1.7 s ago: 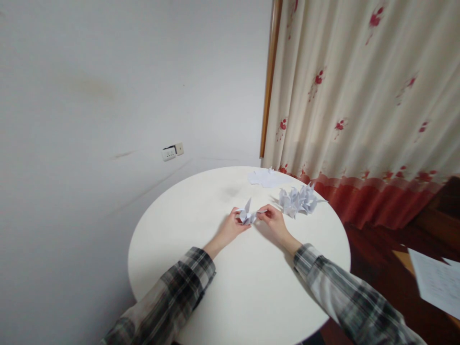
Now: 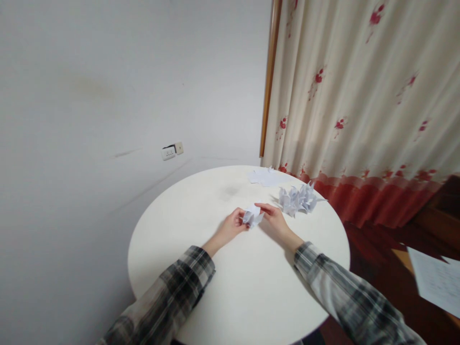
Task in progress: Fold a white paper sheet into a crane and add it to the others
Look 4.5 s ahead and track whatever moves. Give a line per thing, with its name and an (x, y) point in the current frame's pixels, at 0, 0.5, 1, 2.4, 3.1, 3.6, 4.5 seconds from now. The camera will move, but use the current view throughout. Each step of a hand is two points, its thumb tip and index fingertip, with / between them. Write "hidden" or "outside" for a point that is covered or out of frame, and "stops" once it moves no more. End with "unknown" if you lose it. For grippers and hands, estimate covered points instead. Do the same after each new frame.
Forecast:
left hand: (252, 227)/(247, 219) (252, 229)/(247, 220) (251, 229)/(248, 219) (244, 224)/(245, 219) (241, 226)/(247, 218) (245, 222)/(244, 214) (246, 220)/(243, 214)
right hand: (261, 213)/(255, 206) (260, 217)/(253, 212) (258, 218)/(254, 219) (255, 218)/(260, 225) (260, 223)/(271, 224) (259, 214)/(268, 222) (259, 217)/(255, 214)

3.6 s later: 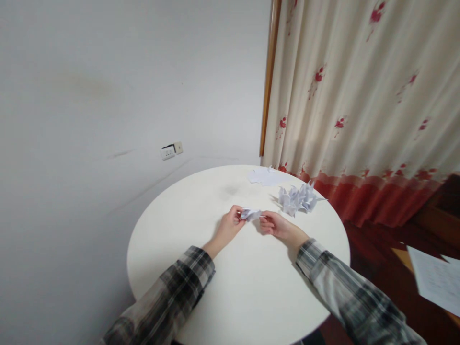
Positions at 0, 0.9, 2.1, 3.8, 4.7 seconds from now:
right hand: (259, 212)/(268, 220) (259, 216)/(255, 213) (259, 213)/(257, 215) (260, 210)/(260, 205) (253, 220)/(248, 217)

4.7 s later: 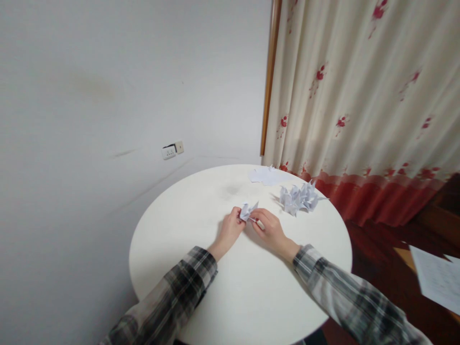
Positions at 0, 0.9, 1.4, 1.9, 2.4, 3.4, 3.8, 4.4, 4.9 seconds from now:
left hand: (243, 222)/(244, 216) (244, 220)/(244, 218) (243, 220)/(243, 213) (242, 221)/(245, 210) (244, 220)/(246, 210) (248, 223)/(246, 217) (249, 226)/(246, 219) (253, 228)/(250, 222) (251, 224)/(250, 221)
right hand: (254, 222)/(248, 219) (256, 225)/(248, 224) (248, 223)/(251, 219) (249, 223)/(246, 223) (249, 222)/(247, 222) (251, 220)/(249, 224) (253, 222)/(254, 226) (263, 219)/(257, 224) (262, 221)/(257, 228)

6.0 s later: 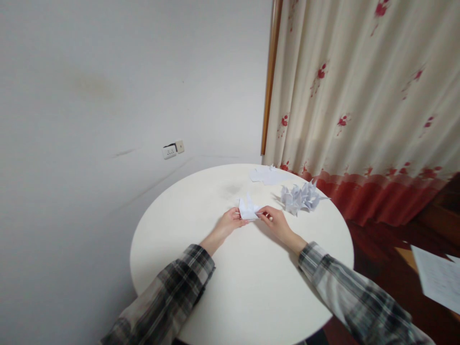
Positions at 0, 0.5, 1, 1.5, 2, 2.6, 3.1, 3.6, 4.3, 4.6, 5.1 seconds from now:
left hand: (251, 223)/(245, 214) (252, 227)/(249, 214) (252, 227)/(249, 214) (254, 227)/(249, 215) (255, 230)/(253, 219) (254, 226)/(251, 216) (252, 224)/(248, 215) (250, 227)/(250, 220) (253, 232)/(251, 221) (252, 228)/(248, 220) (252, 226)/(250, 217)
right hand: (258, 215)/(257, 216) (262, 216)/(257, 217) (263, 215)/(257, 217) (259, 215)/(256, 217) (260, 213)/(256, 214) (258, 214)/(256, 215) (268, 211)/(265, 211) (262, 219)/(258, 218) (260, 218)/(259, 221) (258, 216)/(260, 220) (266, 211)/(262, 209)

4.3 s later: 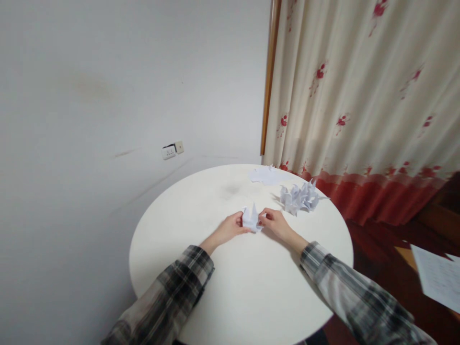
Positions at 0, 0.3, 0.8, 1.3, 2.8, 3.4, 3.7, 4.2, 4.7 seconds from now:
right hand: (260, 218)/(259, 221) (258, 216)/(260, 220) (266, 210)/(262, 209) (260, 217)/(260, 213) (261, 212)/(260, 213) (263, 211)/(261, 212) (261, 212)/(261, 211) (259, 214)/(259, 214) (261, 212)/(260, 215)

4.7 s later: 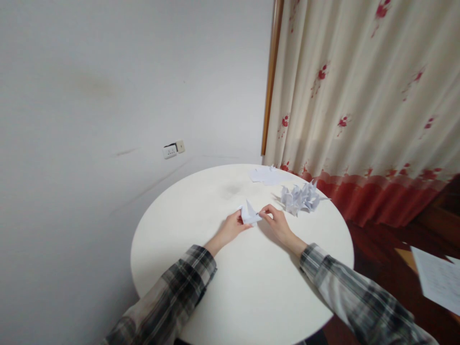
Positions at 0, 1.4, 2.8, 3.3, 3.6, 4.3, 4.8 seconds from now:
right hand: (261, 212)/(261, 215) (261, 213)/(261, 215) (258, 218)/(260, 220) (262, 219)/(262, 219) (263, 220)/(262, 221) (262, 220)/(260, 219) (258, 222)/(259, 223)

